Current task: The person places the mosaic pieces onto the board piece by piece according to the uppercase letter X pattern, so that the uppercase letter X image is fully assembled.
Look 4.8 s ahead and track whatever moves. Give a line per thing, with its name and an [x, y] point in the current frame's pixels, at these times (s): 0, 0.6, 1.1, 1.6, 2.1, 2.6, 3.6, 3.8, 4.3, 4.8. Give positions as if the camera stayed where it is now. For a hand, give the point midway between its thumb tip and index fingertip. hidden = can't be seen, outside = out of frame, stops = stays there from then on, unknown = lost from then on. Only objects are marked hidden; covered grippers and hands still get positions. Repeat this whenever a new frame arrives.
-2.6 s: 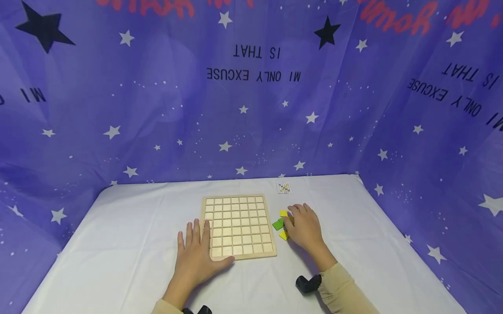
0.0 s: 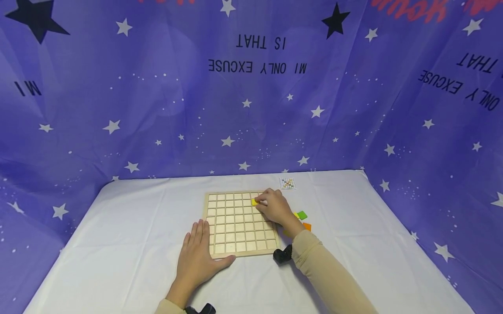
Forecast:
yellow square tile: [296, 215] [296, 215] [295, 214] [289, 208] [256, 206] [248, 206] stops
right hand: [254, 203] [288, 207] [292, 217] [284, 209] [252, 207] [243, 208] [273, 214] [292, 217] [303, 227] [302, 224]

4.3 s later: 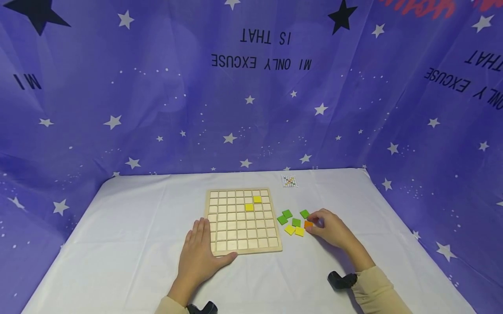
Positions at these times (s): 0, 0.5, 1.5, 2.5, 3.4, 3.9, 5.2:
orange square tile: [309, 225] [307, 220] [244, 214] stops
yellow square tile: [290, 229] [290, 229] [290, 229] hidden [291, 229] [281, 221] [232, 225]
right hand: [306, 225] [304, 222] [239, 215] [254, 219] [288, 232] [279, 224] [228, 228]

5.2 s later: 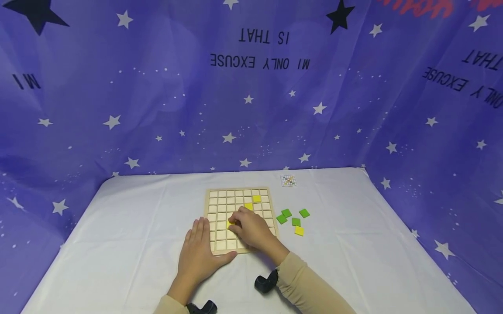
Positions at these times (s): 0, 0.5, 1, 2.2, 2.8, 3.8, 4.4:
yellow square tile: [299, 231] [299, 231] hidden [249, 231] [221, 234] stops
right hand: [228, 227] [239, 232] [288, 230] [248, 233] [219, 236] [261, 219] [286, 215]

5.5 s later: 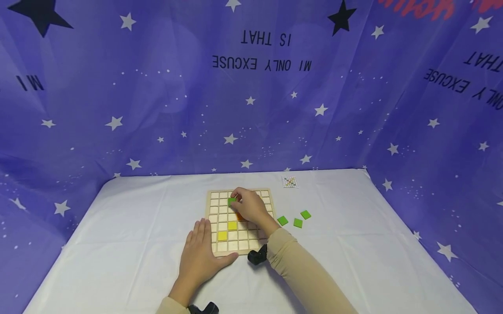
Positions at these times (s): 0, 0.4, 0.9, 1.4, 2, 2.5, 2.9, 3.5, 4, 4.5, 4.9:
green square tile: [283, 221] [283, 221] [283, 221] [283, 221] [282, 220] [281, 218] [259, 207] [235, 207] stops
right hand: [229, 202] [221, 201] [220, 204] [241, 205] [281, 221] [281, 220] [259, 207] [234, 207] [231, 208] [239, 209] [274, 213]

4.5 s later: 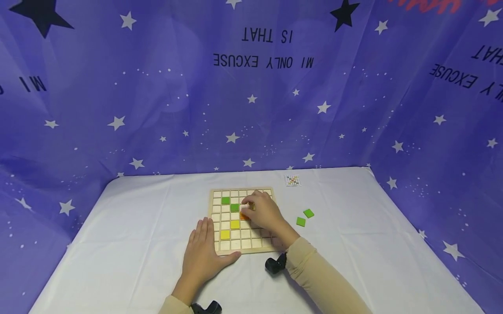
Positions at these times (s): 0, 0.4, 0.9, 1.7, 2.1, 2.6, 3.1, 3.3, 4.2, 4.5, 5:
green square tile: [301, 222] [301, 221] [301, 221] [263, 221] [254, 222] stops
green square tile: [309, 213] [309, 213] [309, 213] [309, 213] [309, 213] [309, 213] [308, 213] [308, 213] [283, 220] [268, 229] [264, 231]
right hand: [241, 208] [276, 212] [299, 223] [261, 222] [252, 223] [253, 226] [291, 212] [305, 212] [281, 221] [265, 230] [262, 232]

